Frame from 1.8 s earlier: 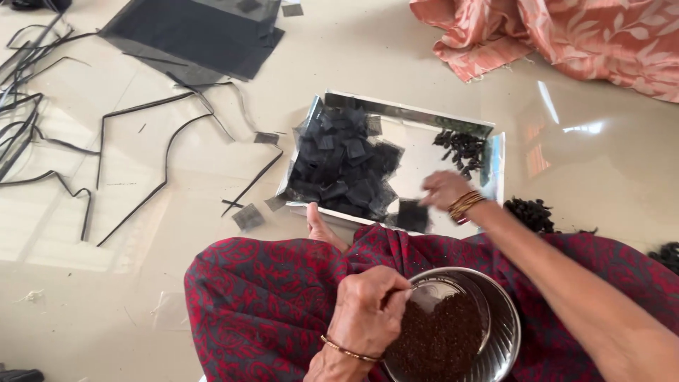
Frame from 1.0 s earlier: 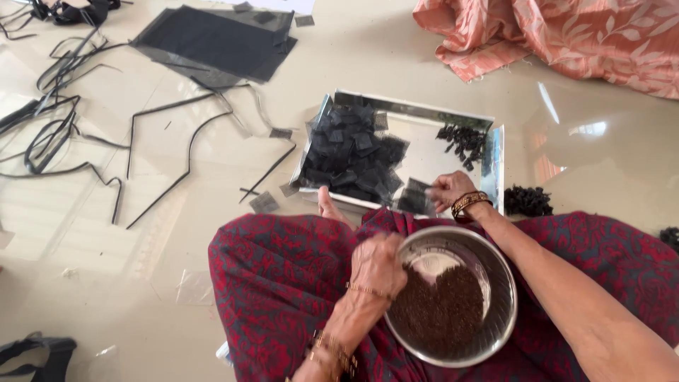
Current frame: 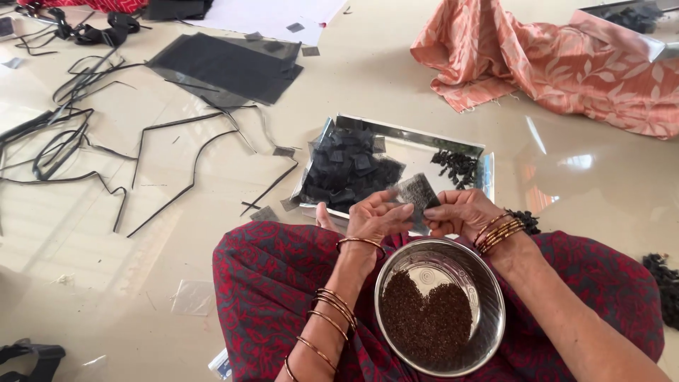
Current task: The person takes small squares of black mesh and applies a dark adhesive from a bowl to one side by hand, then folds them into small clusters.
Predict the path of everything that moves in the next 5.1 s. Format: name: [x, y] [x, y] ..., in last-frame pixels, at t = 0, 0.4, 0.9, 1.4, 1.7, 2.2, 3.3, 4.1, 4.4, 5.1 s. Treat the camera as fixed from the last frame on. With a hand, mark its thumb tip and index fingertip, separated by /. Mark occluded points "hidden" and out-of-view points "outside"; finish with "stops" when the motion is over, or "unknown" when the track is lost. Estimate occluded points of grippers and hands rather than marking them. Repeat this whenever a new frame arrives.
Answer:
small black mesh square: [417, 195] [382, 207] [404, 230] [400, 252] [400, 269] [394, 278] [422, 293] [429, 302] [430, 301] [416, 298]
small black mesh square: hidden [417, 195] [412, 202] [404, 212] stops
left hand: [407, 206]/[400, 197] [385, 216]/[383, 216] [401, 245]/[404, 235] [404, 260]/[410, 245] [398, 265]/[402, 260] [397, 286]/[406, 271] [436, 309]/[445, 297] [426, 309]/[441, 298] [421, 299]/[433, 299] [400, 292]/[413, 291]
right hand: [430, 212]/[431, 211] [425, 207]/[425, 207] [426, 223]/[410, 217] [421, 246]/[423, 246] [434, 275]/[436, 271] [424, 326]/[423, 316] [437, 316]/[431, 292] [457, 300]/[449, 305] [447, 299]/[451, 309] [438, 323]/[439, 315]

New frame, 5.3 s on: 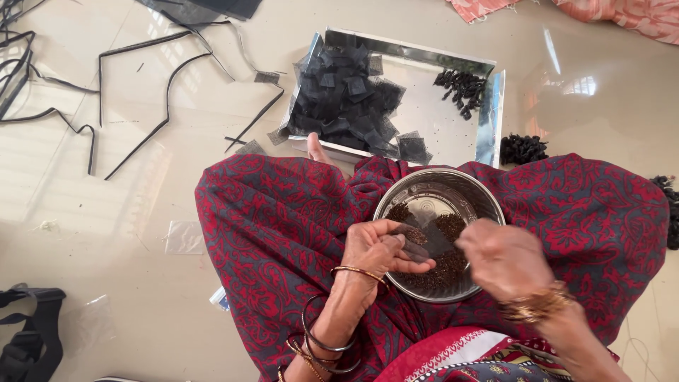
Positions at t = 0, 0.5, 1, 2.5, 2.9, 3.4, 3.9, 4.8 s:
small black mesh square: [418, 240] [432, 245] [431, 246] [438, 247] [438, 241] [433, 237] [441, 252] [445, 285]
left hand: [402, 237]/[416, 234] [414, 244]/[423, 243] [415, 243]/[427, 237] [427, 239]/[431, 234] [426, 237]/[434, 229] [419, 232]/[423, 221] [432, 250]/[433, 243] [438, 293]/[438, 290]
right hand: [466, 240]/[464, 244] [457, 238]/[470, 237] [457, 248]/[450, 244] [451, 251]/[446, 245] [444, 245]/[441, 232] [438, 245]/[437, 237] [448, 243]/[445, 241] [454, 286]/[463, 290]

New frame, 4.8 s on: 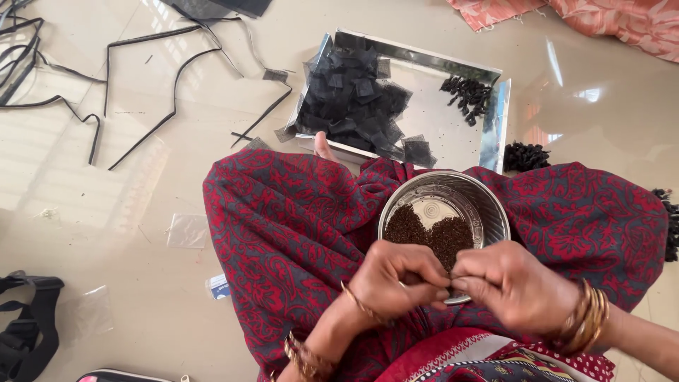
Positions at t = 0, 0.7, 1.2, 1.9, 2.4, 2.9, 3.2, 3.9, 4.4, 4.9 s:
small black mesh square: [450, 284] [444, 276] [453, 291] [454, 287] [460, 304] [454, 296] [452, 307] [457, 287] [461, 309] [453, 329]
left hand: [443, 291]/[443, 288] [440, 282]/[438, 281] [443, 292]/[445, 286] [444, 296]/[441, 295] [453, 327]/[448, 326] [445, 317]/[438, 314] [443, 311]/[441, 307] [449, 300]/[446, 295] [452, 317]/[454, 319] [446, 337]/[445, 327]
right hand: [459, 285]/[467, 291] [487, 316]/[451, 265] [501, 342]/[470, 297] [469, 311]/[457, 269] [469, 317]/[473, 322] [474, 313]/[463, 275] [490, 344]/[463, 302] [472, 284]/[476, 290] [500, 337]/[476, 313] [487, 328]/[465, 313]

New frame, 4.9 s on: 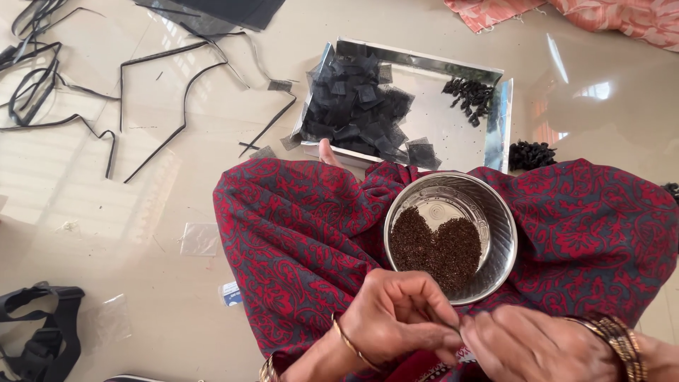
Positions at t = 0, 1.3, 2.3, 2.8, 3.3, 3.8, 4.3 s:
small black mesh square: [460, 331] [450, 278] [458, 116] hidden hidden hidden hidden
small black mesh square: [421, 154] [421, 154] [421, 154] [421, 154] [433, 159] [470, 137] [473, 251]
left hand: [453, 339]/[452, 329] [441, 280]/[440, 278] [455, 137]/[460, 137] [442, 142]/[435, 141] [424, 163]/[418, 159] [437, 165]/[434, 161] [446, 246]/[448, 242]
right hand: [495, 329]/[472, 315] [482, 296]/[459, 264] unknown

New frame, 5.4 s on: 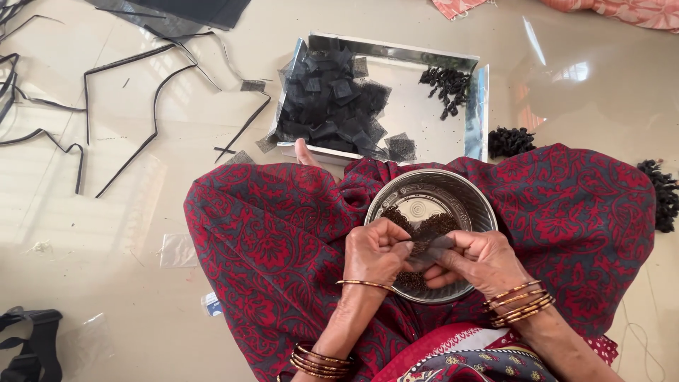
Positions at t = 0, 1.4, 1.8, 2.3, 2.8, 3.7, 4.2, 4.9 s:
left hand: [409, 243]/[407, 241] [412, 244]/[411, 244] [411, 247]/[412, 243] [406, 269]/[416, 248] [420, 249]/[420, 244] [420, 250]/[417, 247] [422, 254]/[430, 247] [406, 256]/[420, 227]
right hand: [437, 251]/[426, 253] [439, 251]/[431, 245] [446, 246]/[437, 241] [455, 250]/[449, 244] [453, 250]/[438, 246] [437, 251]/[433, 238] [440, 247]/[431, 241] [426, 259]/[421, 247]

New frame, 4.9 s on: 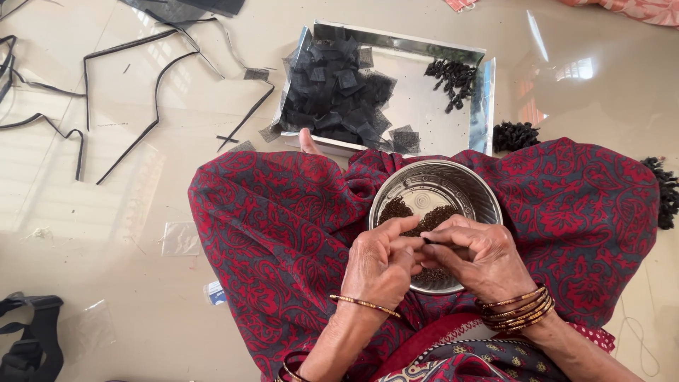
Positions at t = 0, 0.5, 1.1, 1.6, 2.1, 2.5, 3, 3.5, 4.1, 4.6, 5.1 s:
small black mesh square: [426, 243] [430, 252] [426, 265] [448, 282] [433, 280] [445, 288] [443, 285] [440, 301] [450, 301] [435, 298] [445, 297]
left hand: [408, 249]/[422, 221] [426, 260]/[423, 247] [421, 273]/[420, 269] [428, 309]/[439, 301] [423, 283]/[425, 280] [431, 296]/[433, 293] [431, 293]/[429, 288] [427, 303]/[433, 299] [444, 304]/[438, 296] [424, 295]/[430, 292] [437, 314]/[432, 311]
right hand: [428, 253]/[422, 241] [436, 251]/[431, 247] [457, 292]/[432, 248] [457, 284]/[460, 302] [473, 317]/[442, 269] [466, 303]/[458, 288] [462, 286]/[448, 264] [487, 344]/[445, 308] [453, 293]/[456, 296] [477, 334]/[446, 292] [453, 296]/[460, 307]

